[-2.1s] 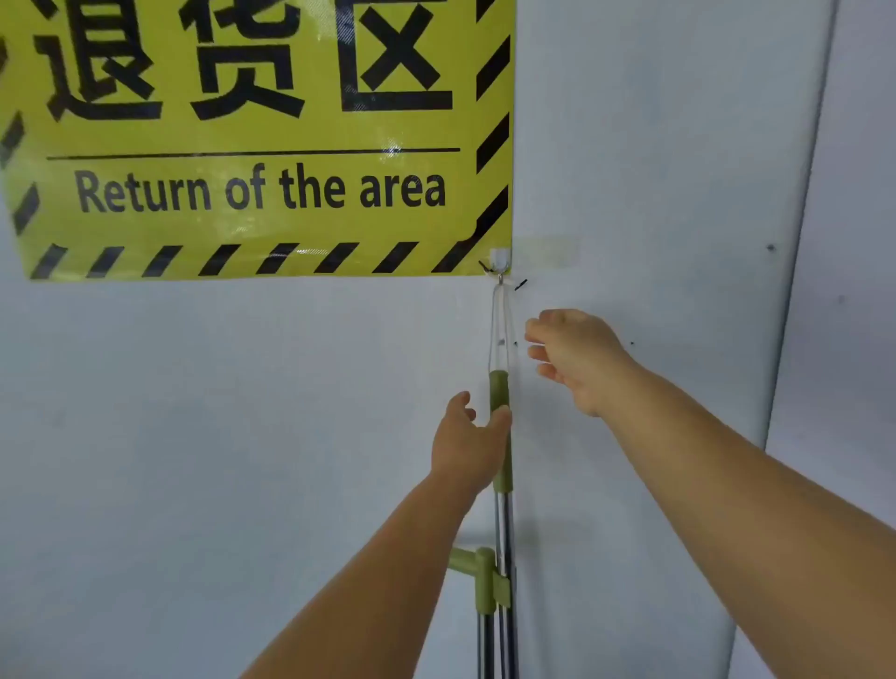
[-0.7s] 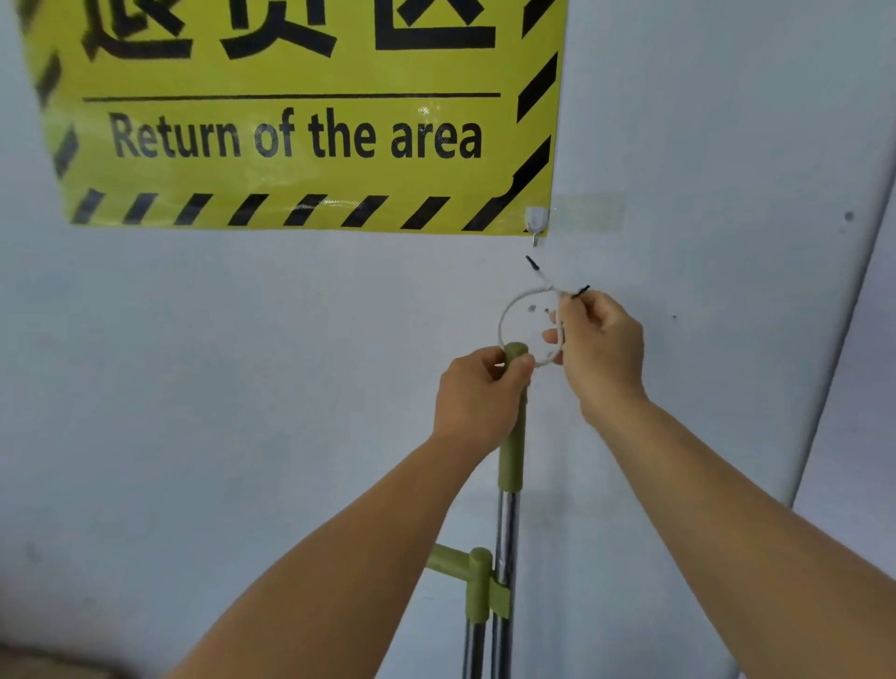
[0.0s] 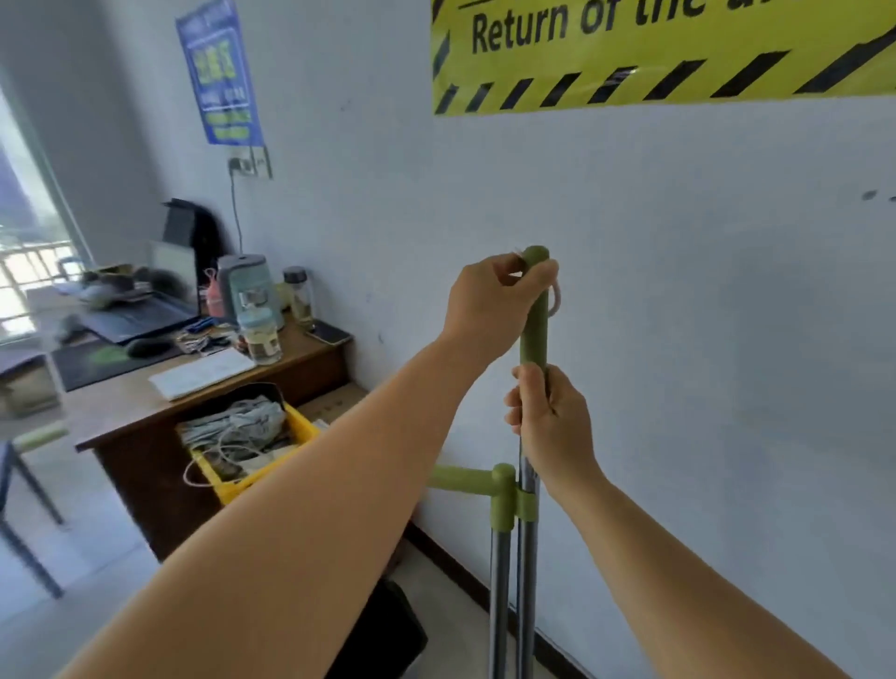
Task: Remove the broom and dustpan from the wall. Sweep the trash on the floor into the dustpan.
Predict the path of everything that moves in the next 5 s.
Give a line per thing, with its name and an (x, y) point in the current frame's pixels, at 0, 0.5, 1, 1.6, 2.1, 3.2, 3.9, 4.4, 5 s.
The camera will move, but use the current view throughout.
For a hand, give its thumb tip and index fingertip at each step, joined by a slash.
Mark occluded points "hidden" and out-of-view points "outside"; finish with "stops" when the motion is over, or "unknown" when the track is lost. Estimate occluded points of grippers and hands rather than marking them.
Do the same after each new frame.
green broom with metal pole: (529, 483) (365, 567) outside outside outside outside outside hidden hidden
green long-handled dustpan: (500, 574) outside outside outside outside outside outside hidden hidden
left hand: (550, 259)/(549, 280) (329, 529)/(338, 524) outside outside outside outside unknown
right hand: (530, 361)/(511, 382) (351, 397)/(332, 422) outside outside outside outside unknown

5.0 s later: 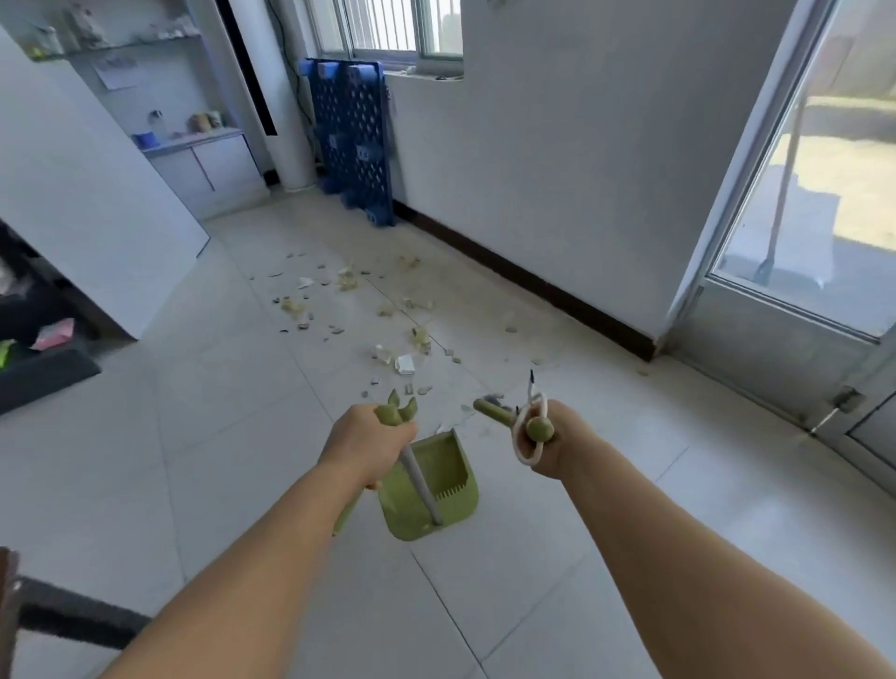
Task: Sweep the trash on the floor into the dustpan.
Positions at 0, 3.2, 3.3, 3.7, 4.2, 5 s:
green broom with metal pole: (507, 414) hidden (483, 242) (398, 247) (416, 257) (321, 231)
green long-handled dustpan: (426, 484) (451, 203) (432, 203) (352, 215) (312, 222) (273, 204)
left hand: (410, 423)/(400, 438) (442, 199)/(435, 199) (422, 198)/(414, 197) (345, 207)/(335, 211) (298, 210)/(289, 215) (268, 193)/(261, 197)

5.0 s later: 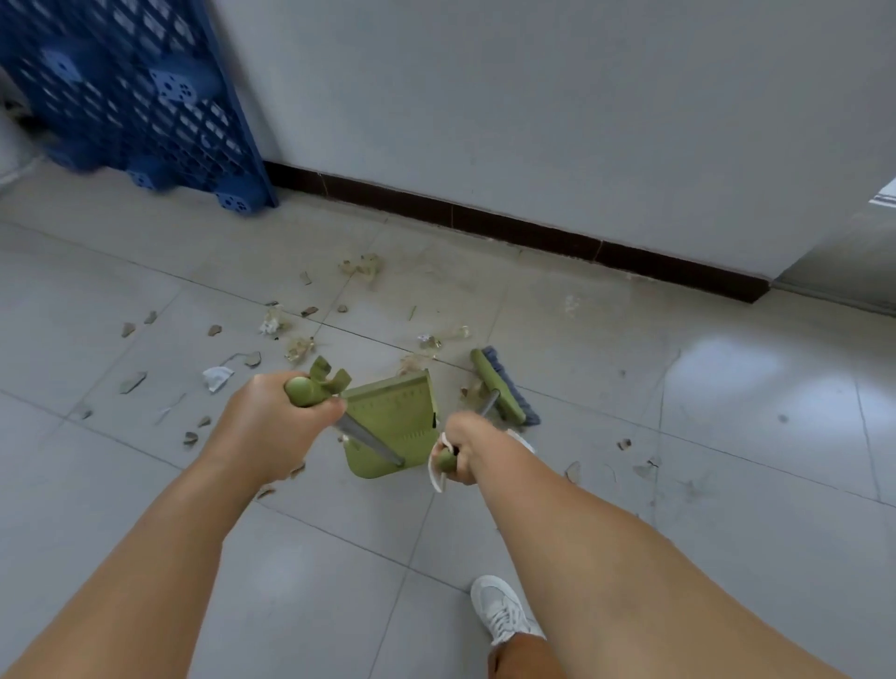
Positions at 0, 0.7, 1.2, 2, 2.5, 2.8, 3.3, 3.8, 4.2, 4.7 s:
green broom with metal pole: (491, 402) (530, 453) (687, 504) (369, 504) (501, 598) (575, 666) (390, 565) (265, 461) (93, 413) outside
green long-handled dustpan: (386, 427) (336, 497) (480, 443) (209, 552) (226, 619) (288, 607) (200, 574) (57, 560) outside outside
left hand: (340, 398)/(321, 419) (312, 444)/(294, 451) (446, 396)/(425, 404) (203, 492)/(180, 498) (213, 549)/(191, 554) (277, 544)/(252, 550) (206, 517)/(189, 520) (61, 504)/(48, 510) outside outside
right hand: (454, 445)/(443, 444) (508, 512)/(496, 512) (655, 536)/(645, 543) (357, 576)/(336, 577) (460, 661)/outside (527, 677)/outside (308, 525)/(291, 532) (257, 455)/(229, 448) (111, 431)/(67, 432) outside

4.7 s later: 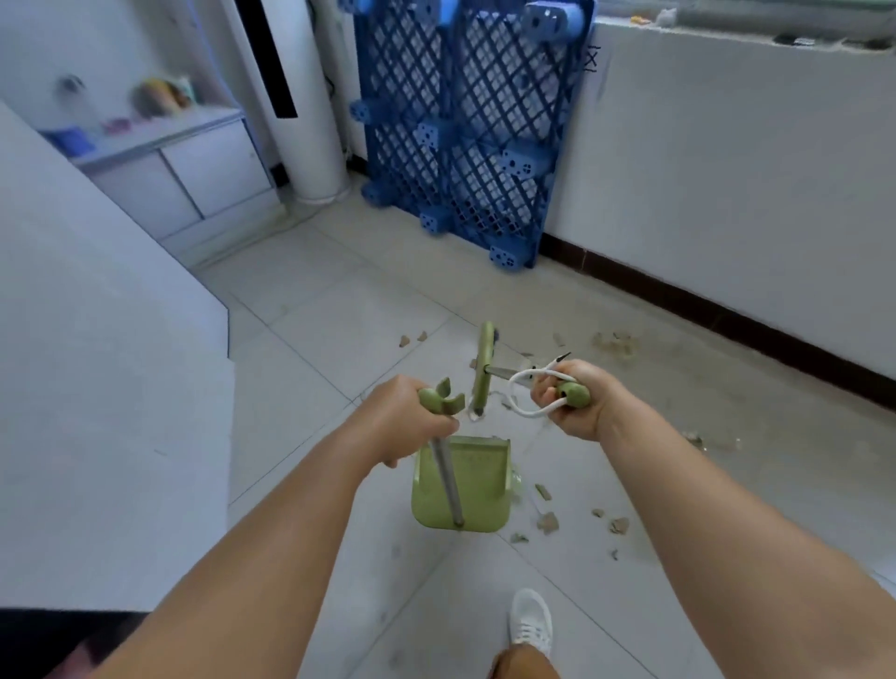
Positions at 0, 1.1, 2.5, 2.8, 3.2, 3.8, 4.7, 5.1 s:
green broom with metal pole: (504, 374) (365, 336) (781, 493) (731, 456) (581, 384) (426, 280) (462, 288) (551, 337)
green long-handled dustpan: (459, 483) (336, 373) (718, 563) (710, 541) (533, 444) (397, 319) (407, 285) (447, 328)
left hand: (454, 424)/(437, 429) (325, 357)/(311, 371) (695, 495)/(676, 511) (682, 470)/(667, 486) (518, 393)/(507, 410) (384, 297)/(370, 301) (403, 272)/(390, 274) (444, 298)/(435, 304)
right hand: (541, 375)/(535, 373) (426, 344)/(429, 346) (889, 510)/(894, 525) (833, 484)/(846, 498) (652, 396)/(668, 410) (473, 298)/(478, 309) (517, 301)/(524, 302) (615, 347)/(622, 356)

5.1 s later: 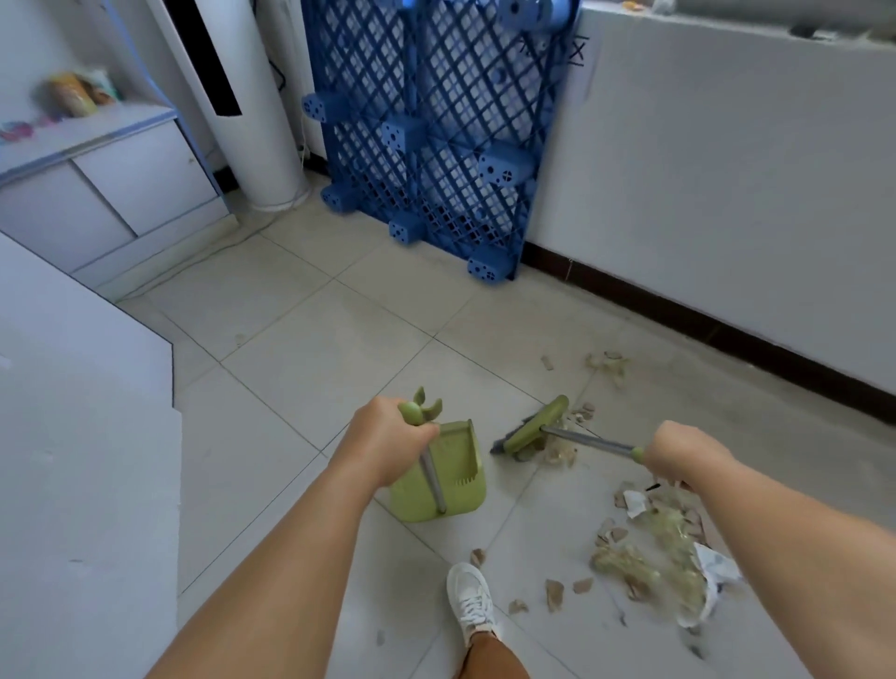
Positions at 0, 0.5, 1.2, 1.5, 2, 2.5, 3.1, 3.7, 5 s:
green broom with metal pole: (568, 435) (507, 356) (462, 288) (523, 291) (556, 342) (513, 302) (404, 212) (396, 191) (595, 262)
green long-handled dustpan: (438, 473) (450, 430) (445, 300) (475, 301) (455, 337) (423, 310) (364, 216) (359, 170) (511, 208)
left hand: (432, 424)/(420, 437) (446, 385)/(428, 397) (438, 294)/(427, 295) (466, 291)/(458, 298) (455, 308)/(442, 313) (431, 267)/(421, 271) (370, 192)/(355, 189) (368, 158)/(355, 151) (527, 184)/(517, 189)
right hand: (655, 457)/(666, 472) (585, 383)/(582, 400) (512, 306)/(509, 312) (567, 317)/(570, 323) (605, 366)/(611, 371) (567, 319)/(573, 330) (443, 223)/(443, 234) (423, 205)/(425, 209) (625, 293)/(624, 301)

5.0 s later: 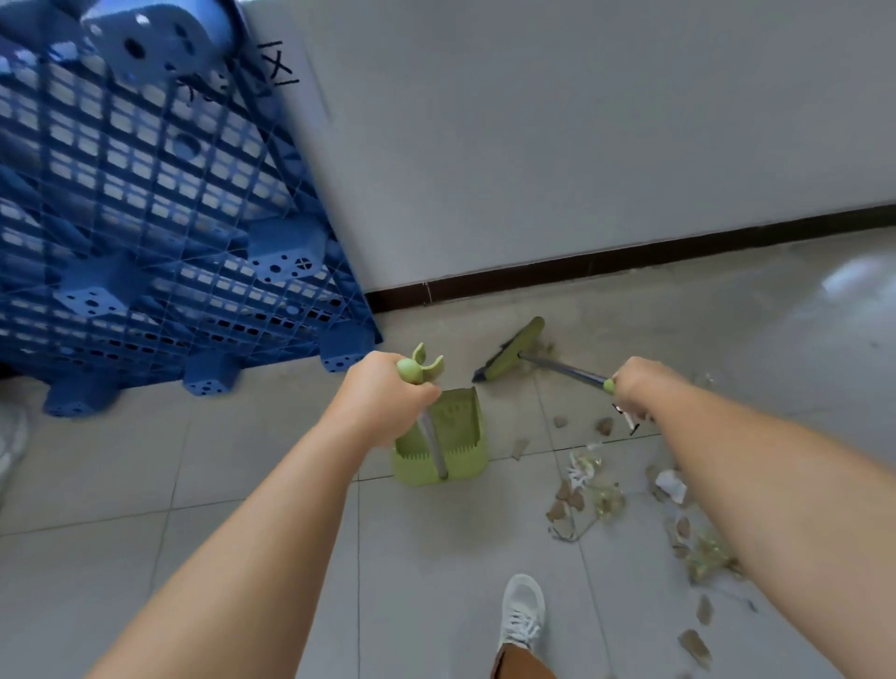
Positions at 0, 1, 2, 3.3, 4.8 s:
green broom with metal pole: (546, 364) (645, 520) (698, 603) (678, 337) (868, 424)
green long-handled dustpan: (440, 438) outside outside (595, 349) (733, 351)
left hand: (432, 384)/(418, 394) (495, 658)/(468, 661) outside (605, 303)/(585, 307) (741, 306)/(714, 307)
right hand: (623, 393)/(627, 401) (755, 577)/(769, 595) (847, 670)/outside (754, 389)/(756, 405) (878, 496)/(875, 509)

